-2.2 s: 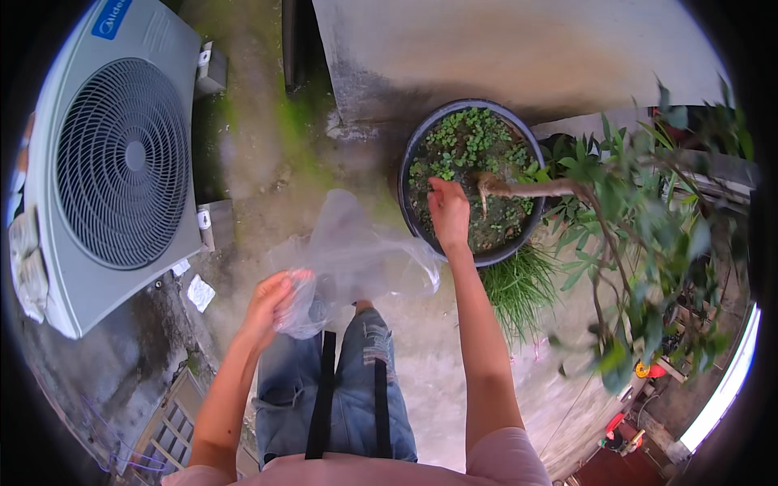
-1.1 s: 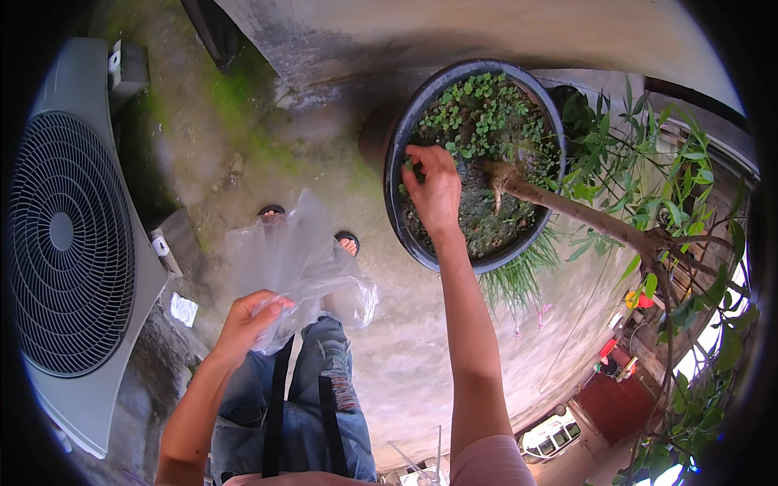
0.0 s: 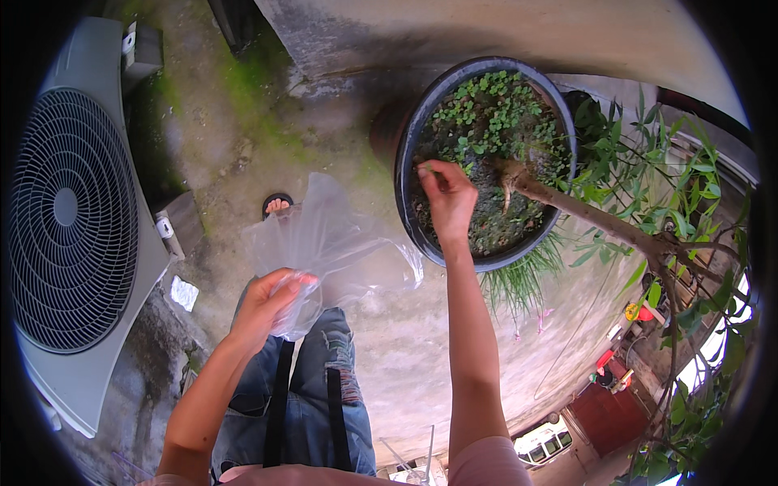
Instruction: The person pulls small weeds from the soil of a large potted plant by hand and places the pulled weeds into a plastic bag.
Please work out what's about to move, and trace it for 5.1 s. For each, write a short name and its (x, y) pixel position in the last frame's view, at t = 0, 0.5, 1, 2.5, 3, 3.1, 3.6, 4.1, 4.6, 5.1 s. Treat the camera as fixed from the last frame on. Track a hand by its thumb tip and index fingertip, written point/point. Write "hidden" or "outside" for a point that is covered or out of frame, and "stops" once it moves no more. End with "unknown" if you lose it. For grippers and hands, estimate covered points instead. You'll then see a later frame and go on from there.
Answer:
clear plastic bag: (326, 255) (329, 260) (312, 248) (312, 175) (316, 153) (310, 154) stops
thin white stick: hidden hidden hidden hidden hidden hidden hidden (234, 188) (229, 188) (179, 263)
left hand: (299, 286)/(312, 282) (294, 275)/(309, 256) (282, 262)/(291, 246) (309, 194)/(313, 186) (306, 137)/(312, 128) (308, 145)/(313, 137) (201, 185)/(188, 181) (220, 194)/(212, 186) (240, 191)/(238, 192) (260, 303)/(265, 297)
right hand: (422, 177)/(423, 168) (347, 270)/(349, 263) (355, 276)/(363, 255) (335, 169)/(343, 164) (353, 200)/(347, 180) (346, 196)/(337, 181) (321, 231)/(314, 230) (319, 224)/(312, 223) (319, 226)/(313, 225) (256, 286)/(267, 288)

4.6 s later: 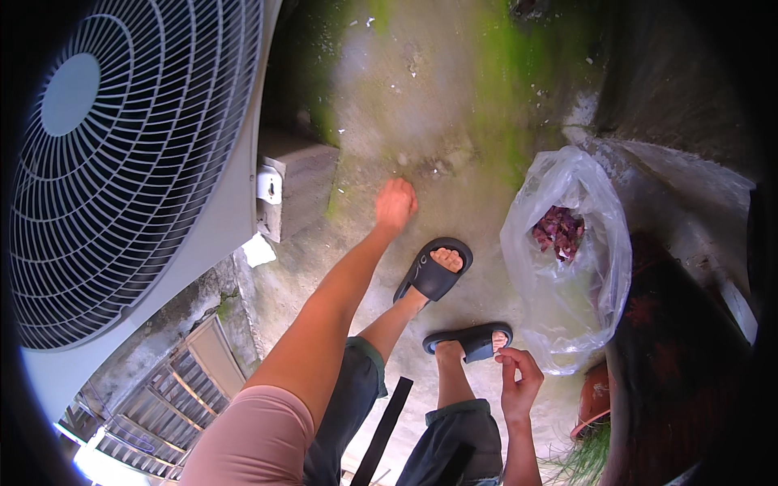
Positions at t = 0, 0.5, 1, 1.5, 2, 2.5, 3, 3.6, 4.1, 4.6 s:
thin white stick: (399, 180) (271, 273) (114, 421) hidden hidden hidden hidden hidden hidden hidden
left hand: (411, 193)/(407, 193) outside/(410, 477) unknown
right hand: (508, 357)/(504, 351) (416, 483)/(427, 483) unknown

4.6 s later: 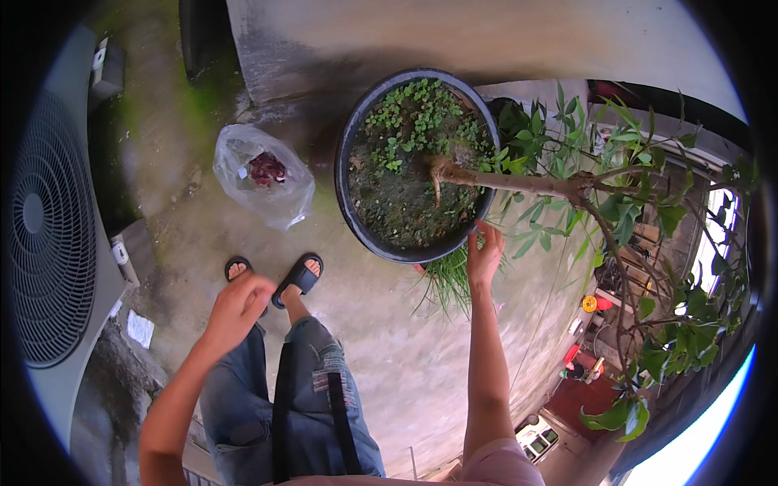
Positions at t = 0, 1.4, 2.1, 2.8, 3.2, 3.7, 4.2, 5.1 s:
left hand: (265, 296)/(269, 289) (390, 92)/(387, 64) (391, 92)/(389, 68) (389, 94)/(385, 73) (390, 95)/(384, 73) (391, 96)/(385, 76) (391, 95)/(386, 70) (396, 101)/(391, 78)
right hand: (474, 233)/(480, 224) (463, 190)/(466, 181) (471, 199)/(473, 191) (467, 192)/(470, 187) (468, 190)/(471, 186) (456, 212)/(459, 207) (456, 229)/(457, 227) (276, 196)/(277, 175)

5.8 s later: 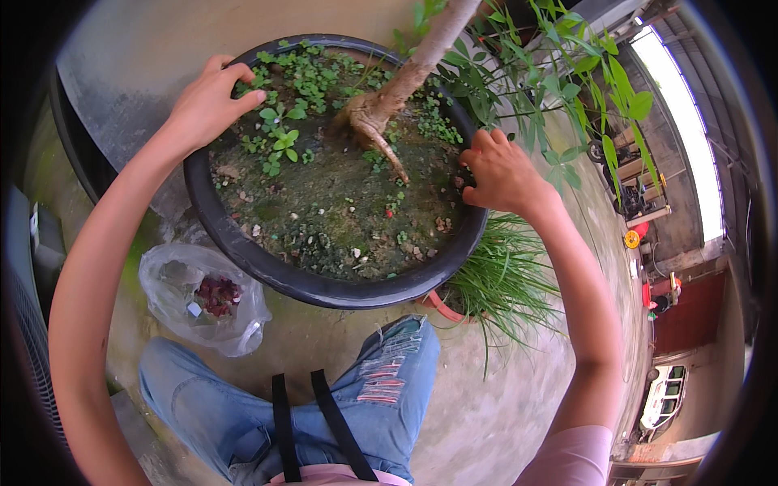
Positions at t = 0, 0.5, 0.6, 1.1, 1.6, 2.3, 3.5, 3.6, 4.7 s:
left hand: (258, 96)/(242, 82) (254, 92)/(240, 79) (252, 90)/(240, 78) (256, 94)/(241, 86) (259, 91)/(244, 85) (259, 90)/(244, 81) (276, 92)/(258, 76) (279, 93)/(263, 76) (257, 89)/(245, 54)
right hand: (470, 190)/(473, 168) (471, 163)/(471, 162) (469, 163)/(470, 161) (480, 159)/(477, 163) (471, 184)/(467, 174) (469, 189)/(469, 183) (229, 311)/(215, 294) (233, 318)/(218, 296) (455, 137)/(450, 127)

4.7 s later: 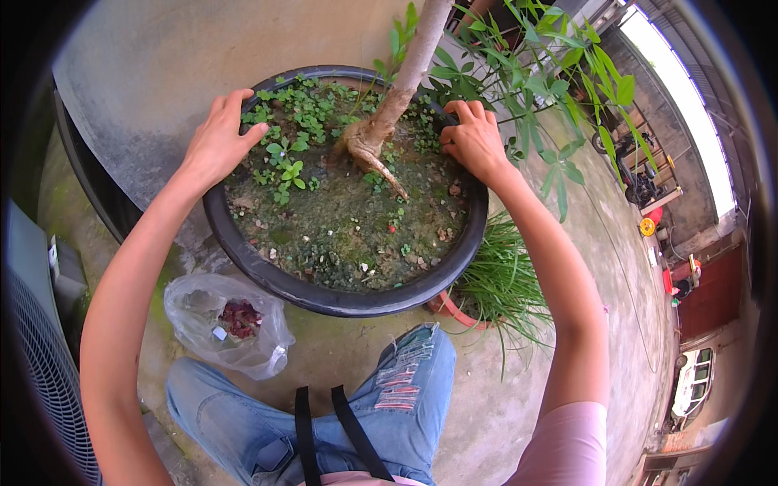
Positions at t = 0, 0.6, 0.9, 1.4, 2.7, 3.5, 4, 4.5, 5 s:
small bunch of green weeds: (429, 141) (429, 141) (429, 141) (429, 141) (424, 142) (439, 121) (225, 333) hidden hidden
right hand: (451, 149)/(446, 140) (455, 141)/(456, 134) (445, 154)/(441, 141) (447, 140)/(448, 133) (430, 146)/(437, 139) (440, 126)/(442, 117) (258, 354)/(246, 340) (247, 348)/(222, 324) (414, 161)/(409, 138)

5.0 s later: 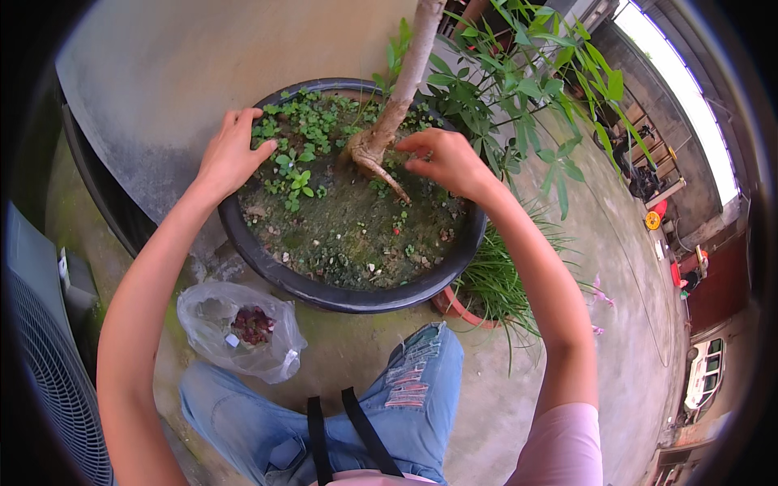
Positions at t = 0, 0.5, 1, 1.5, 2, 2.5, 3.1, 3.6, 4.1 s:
right hand: (411, 167)/(405, 147) (384, 163)/(383, 156) (385, 162)/(382, 150) (385, 154)/(384, 147) (375, 173)/(370, 162) (391, 149)/(389, 144) (374, 164)/(373, 158) (373, 175)/(371, 166) (389, 153)/(389, 151)

